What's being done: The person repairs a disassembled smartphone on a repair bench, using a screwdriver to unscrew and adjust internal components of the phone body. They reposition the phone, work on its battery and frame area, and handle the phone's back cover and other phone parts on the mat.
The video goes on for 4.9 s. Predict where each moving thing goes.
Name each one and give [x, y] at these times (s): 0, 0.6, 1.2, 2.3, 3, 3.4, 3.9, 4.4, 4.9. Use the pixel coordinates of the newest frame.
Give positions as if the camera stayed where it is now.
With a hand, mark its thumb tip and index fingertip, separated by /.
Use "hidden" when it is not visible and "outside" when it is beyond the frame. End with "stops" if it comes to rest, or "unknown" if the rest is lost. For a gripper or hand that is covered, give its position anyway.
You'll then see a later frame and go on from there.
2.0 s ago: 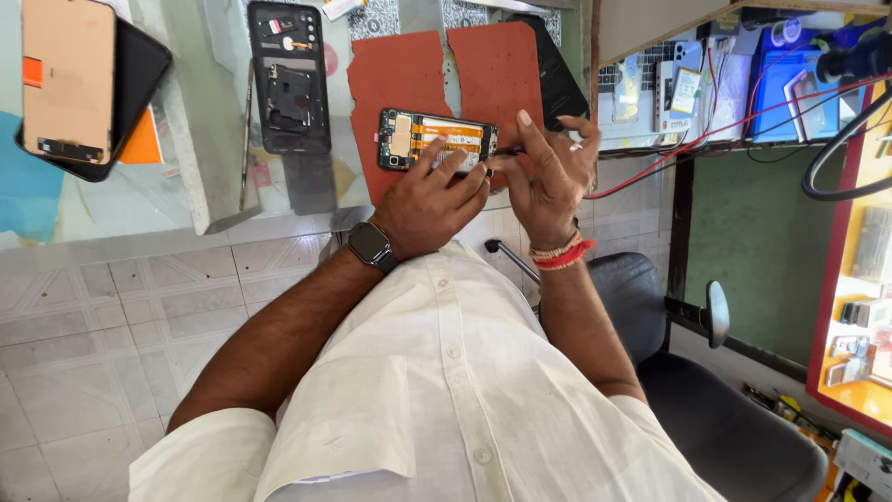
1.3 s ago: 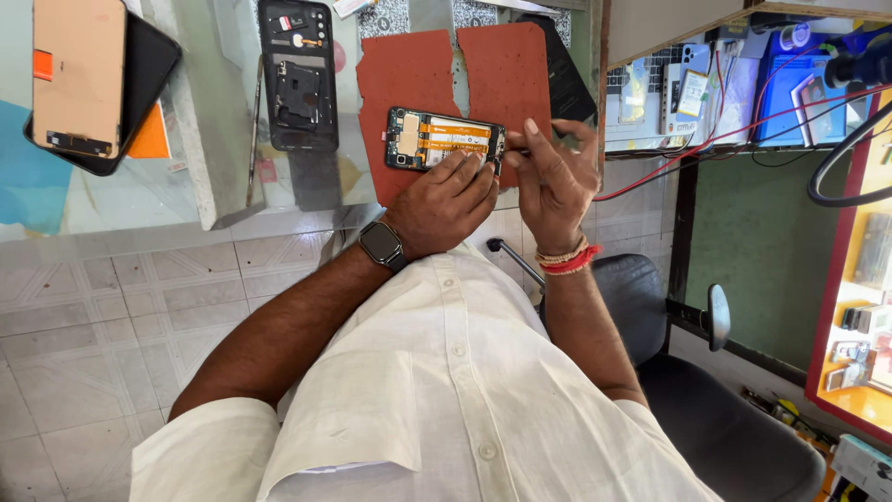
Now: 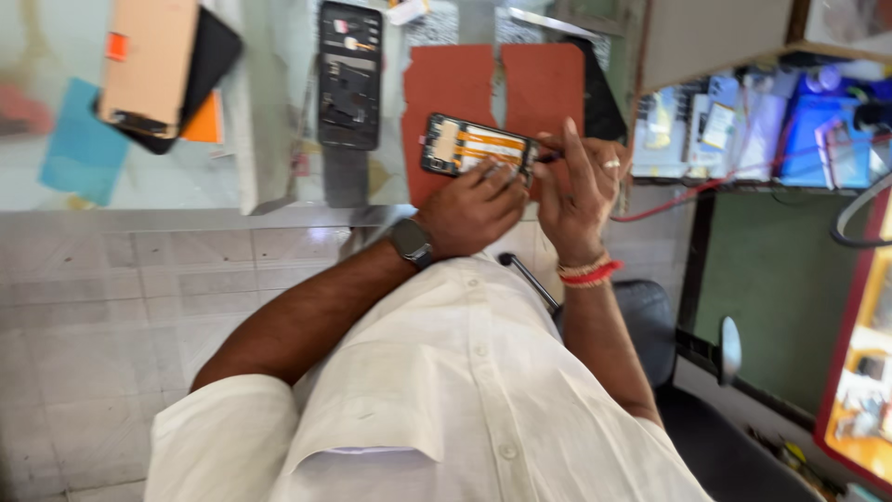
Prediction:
opened phone body with orange flex cables: [478, 151] [480, 147] [481, 146] [460, 147] [474, 152] [472, 151] [474, 151] [474, 151] [465, 146]
black and purple precision screwdriver: [549, 158] [551, 157] [540, 136] [450, 70] [567, 176] [563, 175] [565, 175] [544, 186] hidden
left hand: [512, 218]/[520, 194] [515, 214]/[527, 193] [520, 213]/[528, 198] [532, 198]/[552, 167] [489, 209]/[497, 200] [486, 208]/[492, 200] [490, 207]/[496, 199] [490, 208]/[497, 197] [464, 198]/[476, 188]
right hand: [538, 158]/[561, 124] [532, 154]/[567, 125] [521, 127]/[580, 96] [429, 65]/[464, 2] [556, 163]/[616, 134] [555, 166]/[609, 136] [556, 162]/[613, 134] [524, 181]/[557, 156] [507, 183]/[517, 159]

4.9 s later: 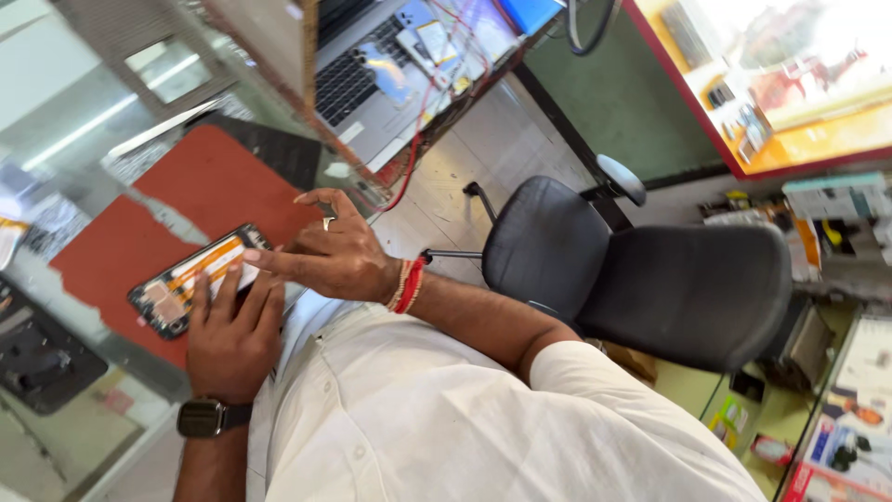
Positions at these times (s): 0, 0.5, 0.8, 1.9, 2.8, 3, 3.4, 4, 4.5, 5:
opened phone body with orange flex cables: [202, 279] [199, 276] [204, 279] [203, 282] [191, 285] [181, 303] [181, 303] [181, 303] [181, 303] [190, 288]
black and purple precision screwdriver: hidden hidden hidden [303, 236] [232, 228] [124, 278] [101, 305] [108, 300] [241, 190] [320, 198]
left hand: [273, 299]/[275, 281] [261, 291]/[264, 275] [282, 298]/[281, 282] [313, 280]/[308, 261] [311, 284]/[311, 267] [213, 344]/[199, 327] [192, 362]/[147, 357] [202, 360]/[157, 357] [218, 366]/[184, 357] [313, 319]/[284, 280]
right hand: [269, 271]/[244, 255] [247, 285]/[221, 268] [276, 273]/[258, 263] [303, 232]/[284, 207] [236, 235]/[220, 176] [131, 286]/[78, 239] [105, 311]/[34, 274] [109, 307]/[42, 270] [233, 200]/[247, 124] [308, 198]/[333, 142]

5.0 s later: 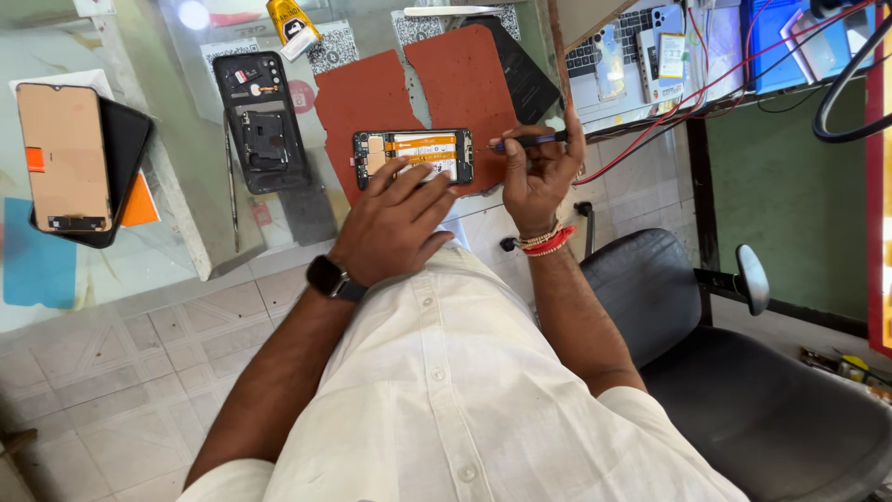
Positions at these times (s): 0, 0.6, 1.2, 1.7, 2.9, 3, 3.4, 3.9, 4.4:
black and purple precision screwdriver: [525, 141] [511, 138] [510, 139] [497, 142] [492, 141] [496, 140] stops
left hand: [450, 239]/[451, 193] [467, 231]/[461, 181] [468, 229]/[458, 186] [470, 229]/[462, 180] [473, 222]/[469, 175] stops
right hand: [512, 135]/[575, 98] [499, 135]/[550, 97] [496, 136]/[546, 98] [488, 142]/[511, 111] [490, 136]/[502, 98] [483, 140]/[505, 100] [491, 140]/[510, 96] [483, 140]/[510, 99] [493, 131]/[507, 100]

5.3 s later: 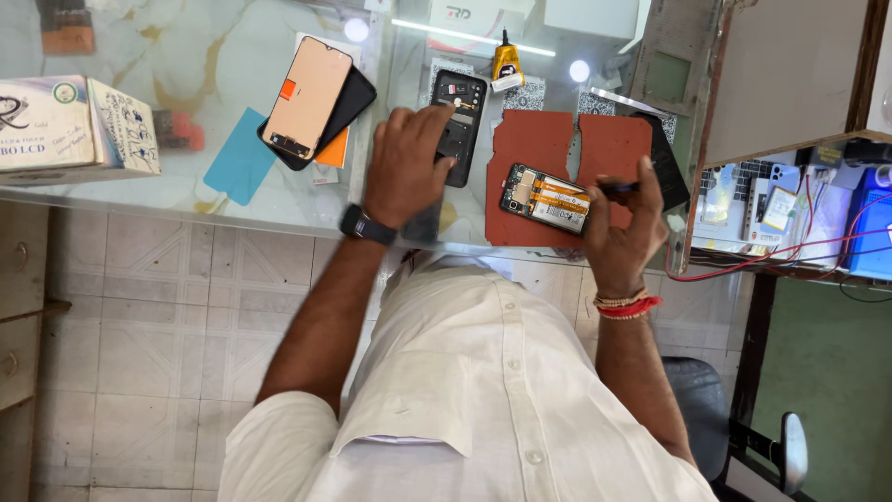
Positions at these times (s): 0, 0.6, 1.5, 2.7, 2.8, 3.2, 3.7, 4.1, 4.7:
black and purple precision screwdriver: [610, 188] [609, 194] [592, 178] [577, 172] [581, 182] [596, 198] [555, 215] [573, 212] [619, 254]
small black motherboard cover plate: [454, 141] [453, 142] [528, 133] stops
left hand: [454, 165]/[455, 107] [441, 173]/[473, 91] [515, 146]/[535, 76] [481, 199]/[497, 195] [496, 199]/[517, 198] [516, 207]/[528, 213] [487, 203]/[497, 202] [488, 196]/[496, 199] [521, 251]/[531, 230]
right hand: [598, 184]/[648, 160] [592, 192]/[639, 164] [575, 178]/[622, 146] [574, 168]/[625, 130] [579, 176]/[632, 140] [591, 196]/[647, 164] [532, 214]/[568, 202] [543, 215]/[608, 184] [609, 253]/[664, 242]

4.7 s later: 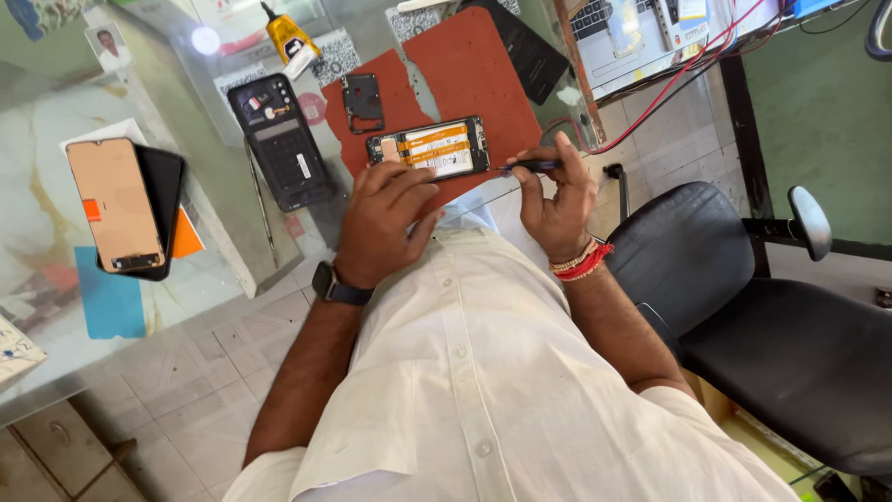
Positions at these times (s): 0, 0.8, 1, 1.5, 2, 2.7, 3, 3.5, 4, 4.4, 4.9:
black and purple precision screwdriver: [528, 165] [510, 116] [506, 111] hidden hidden hidden hidden [482, 111] [481, 108] stops
left hand: [436, 214]/[432, 191] [488, 221]/[477, 180] [488, 222]/[479, 176] [485, 221]/[487, 171] [466, 212]/[457, 172] [478, 225]/[474, 180] [480, 226]/[476, 181] [493, 223]/[483, 186] [487, 216]/[479, 181] [500, 199]/[482, 177] [501, 189]/[483, 175]
right hand: [521, 165]/[561, 130] [498, 115]/[533, 75] [491, 113]/[523, 74] [482, 108]/[481, 90] [442, 125]/[449, 70] [471, 132]/[472, 95] [472, 132]/[468, 95] [485, 107]/[488, 59] [470, 115]/[476, 70] [478, 97]/[463, 61] [480, 103]/[467, 70]

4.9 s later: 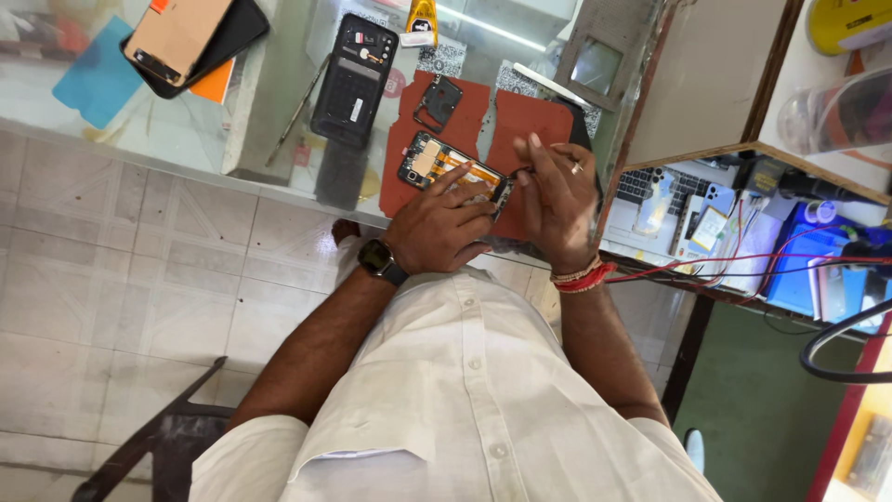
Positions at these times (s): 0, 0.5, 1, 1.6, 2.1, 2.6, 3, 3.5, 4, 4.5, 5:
black and purple precision screwdriver: [521, 172] [540, 176] [537, 179] [531, 162] [393, 104] [391, 104] [457, 122] [550, 220] [535, 221] stops
left hand: [488, 252]/[483, 231] [412, 211]/[405, 187] [396, 212]/[388, 190] [395, 210]/[390, 189] [304, 205]/[287, 186] [304, 201]/[287, 180] [351, 218]/[341, 199] [455, 243]/[462, 235] [458, 250]/[464, 240] [458, 258]/[466, 242] [461, 263]/[469, 243]
right hand: [522, 174]/[532, 141] [532, 173]/[560, 145] [530, 176]/[555, 151] [521, 162]/[578, 128] [382, 112]/[398, 57] [385, 113]/[397, 57] [448, 128]/[493, 83] [538, 216]/[605, 194] [521, 221]/[575, 195] stops

